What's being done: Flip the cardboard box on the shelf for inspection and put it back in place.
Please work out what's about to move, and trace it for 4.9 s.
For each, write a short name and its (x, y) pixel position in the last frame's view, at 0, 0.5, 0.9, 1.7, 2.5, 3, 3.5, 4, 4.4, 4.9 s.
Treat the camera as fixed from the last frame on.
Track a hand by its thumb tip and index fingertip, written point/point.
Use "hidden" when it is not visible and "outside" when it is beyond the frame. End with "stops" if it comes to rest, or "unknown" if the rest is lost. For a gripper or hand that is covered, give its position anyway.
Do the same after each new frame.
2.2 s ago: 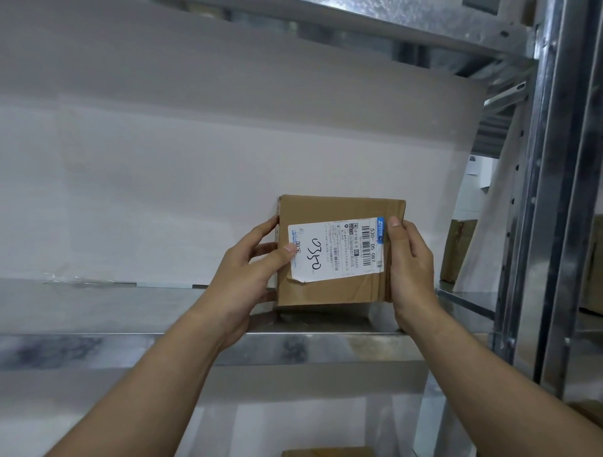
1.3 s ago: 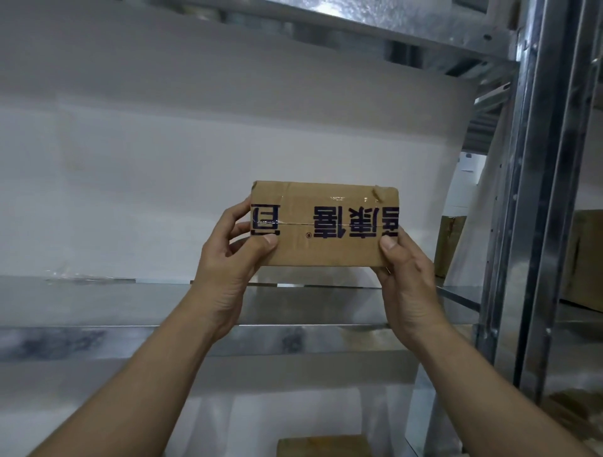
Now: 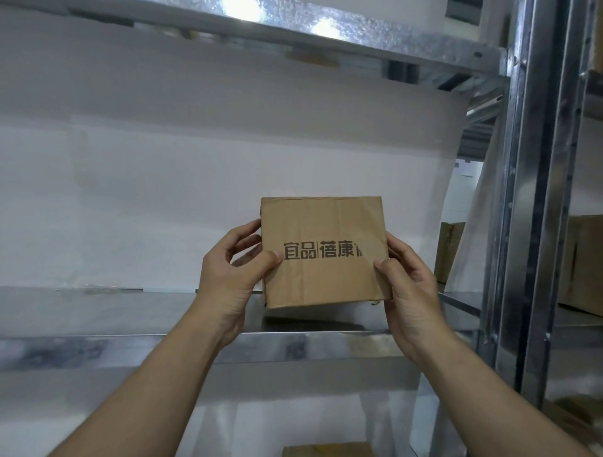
cardboard box with dark Chinese print and label marked 0350: (325, 252) (324, 248) (328, 227) (325, 245) (333, 237) (331, 236) (337, 236) (324, 226) (335, 227) (299, 233)
left hand: (276, 254)/(264, 224) (280, 250)/(262, 212) (239, 230)/(260, 223) (264, 222)/(263, 235) (265, 234)/(263, 224) (265, 232)/(263, 225) (274, 242)/(269, 217) (261, 247)/(257, 231) (261, 233)/(257, 223) (271, 251)/(262, 219)
right hand: (378, 259)/(378, 233) (376, 260)/(380, 231) (384, 232)/(389, 230) (368, 250)/(377, 240) (380, 256)/(355, 242) (377, 259)/(350, 246) (415, 222)/(364, 219) (350, 280)/(369, 234) (343, 294)/(373, 234) (363, 233)/(387, 215)

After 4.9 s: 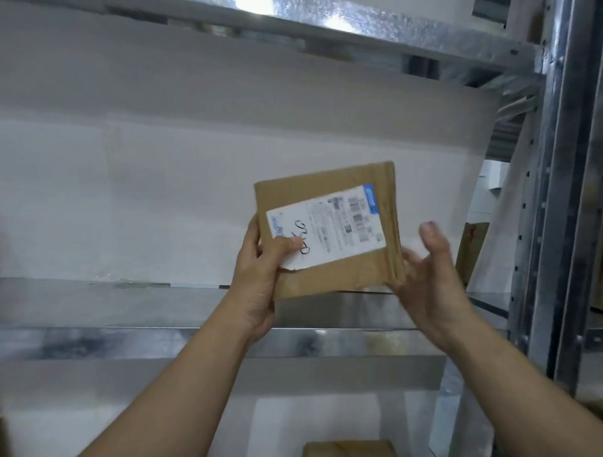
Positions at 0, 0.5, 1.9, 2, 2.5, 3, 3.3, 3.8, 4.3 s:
cardboard box with dark Chinese print and label marked 0350: (329, 230) (343, 255) (358, 270) (355, 269) (349, 259) (343, 248) (353, 265) (350, 266) (344, 246)
left hand: (303, 247)/(291, 216) (314, 260)/(300, 226) (333, 261)/(298, 204) (332, 258)/(296, 207) (318, 244)/(311, 238) (281, 211)/(312, 225) (335, 271)/(300, 219) (329, 272)/(301, 227) (320, 239)/(285, 197)
right hand: (399, 230)/(414, 213) (370, 267)/(378, 229) (398, 279)/(374, 234) (395, 282)/(375, 232) (400, 281)/(366, 242) (376, 285)/(366, 243) (377, 266)/(362, 258) (378, 273)/(365, 261) (391, 273)/(382, 220)

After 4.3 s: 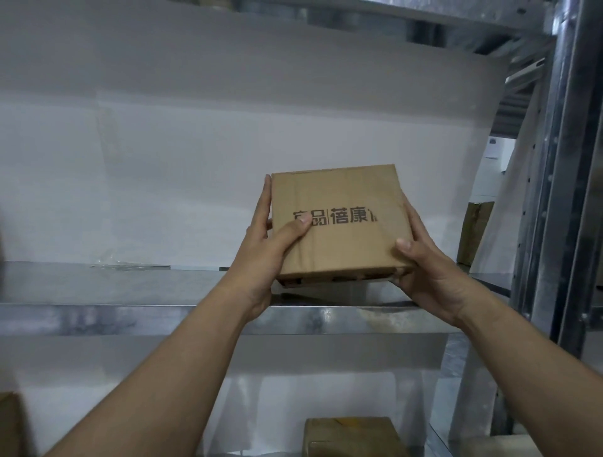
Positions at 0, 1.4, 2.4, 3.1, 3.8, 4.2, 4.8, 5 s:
cardboard box with dark Chinese print and label marked 0350: (340, 224) (320, 230) (346, 242) (352, 200) (348, 229) (355, 233) (346, 220) (355, 226)
left hand: (315, 216)/(279, 175) (273, 213)/(286, 194) (327, 251)/(305, 198) (334, 277)/(294, 174) (328, 247)/(306, 203) (306, 223)/(307, 197) (312, 238)/(293, 201) (296, 226)/(301, 203)
right hand: (386, 249)/(381, 198) (387, 229)/(380, 226) (360, 260)/(370, 230) (389, 242)/(407, 200) (380, 228)/(401, 220) (389, 231)/(408, 222) (413, 212)/(410, 198) (422, 218)/(389, 216)

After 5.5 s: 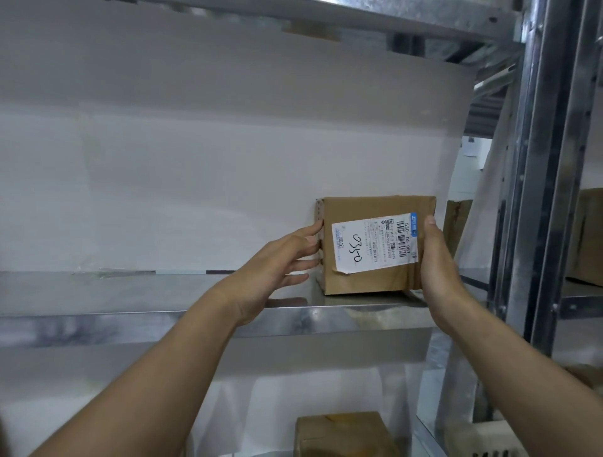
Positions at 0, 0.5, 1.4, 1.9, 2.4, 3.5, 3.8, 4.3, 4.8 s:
left hand: (314, 241)/(323, 223) (317, 241)/(324, 223) (317, 236)/(306, 198) (312, 239)/(310, 205) (50, 182)/(87, 155) unknown
right hand: (430, 214)/(400, 227) (415, 222)/(407, 238) (420, 225)/(396, 229) (436, 198)/(442, 178) (123, 148)/(152, 134) unknown

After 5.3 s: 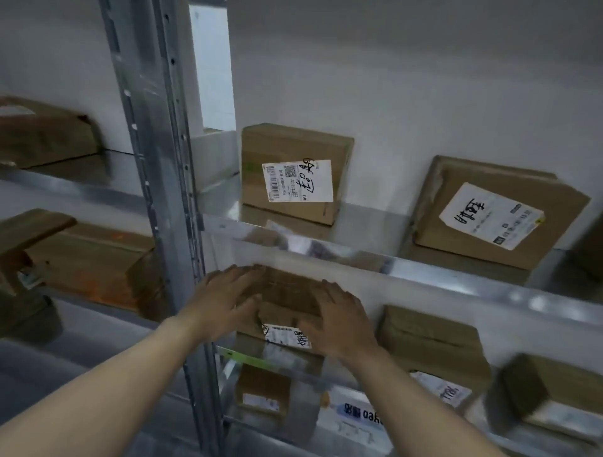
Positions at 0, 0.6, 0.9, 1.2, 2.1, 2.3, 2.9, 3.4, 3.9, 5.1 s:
small plain cardboard box with clear tape and white label: (263, 390) (263, 390) (263, 390) (263, 390) (286, 394) (288, 402) (290, 410) (290, 411) (285, 416) (286, 418)
left hand: (258, 294)/(262, 268) (255, 398)/(248, 372) (251, 406)/(243, 383) (252, 403)/(243, 381) (255, 400)/(260, 388) (256, 409)/(265, 405) (259, 419)/(264, 406) (255, 418)/(259, 404) (251, 423)/(256, 413) (258, 441)/(260, 423)
right hand: (300, 315)/(310, 282) (268, 426)/(268, 400) (278, 412)/(292, 390) (278, 409)/(296, 385) (301, 411)/(308, 396) (303, 425)/(311, 410) (308, 441)/(314, 422) (307, 445)/(313, 426) (301, 448)/(306, 433) (302, 456)/(310, 433)

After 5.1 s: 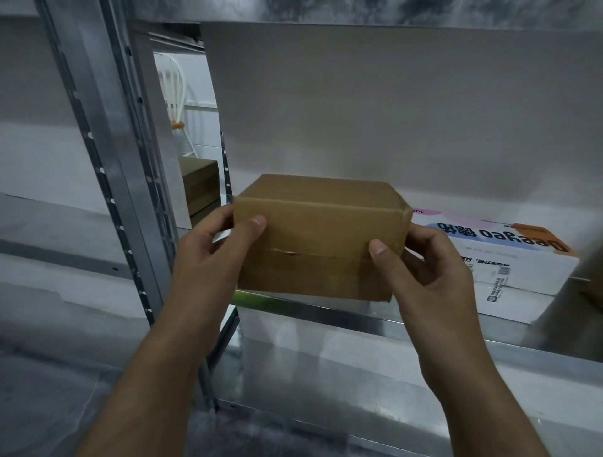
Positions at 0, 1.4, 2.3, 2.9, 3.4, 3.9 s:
small plain cardboard box with clear tape and white label: (320, 237) (318, 222) (327, 236) (312, 229) (342, 250) (336, 250)
left hand: (253, 217)/(259, 198) (226, 194)/(230, 209) (264, 230)/(261, 214) (269, 230)/(266, 217) (261, 217)/(273, 194) (258, 223)/(273, 208)
right hand: (388, 245)/(393, 221) (397, 240)/(389, 241) (395, 247)/(399, 215) (396, 248)/(410, 204) (402, 238)/(367, 243) (406, 234)/(361, 242)

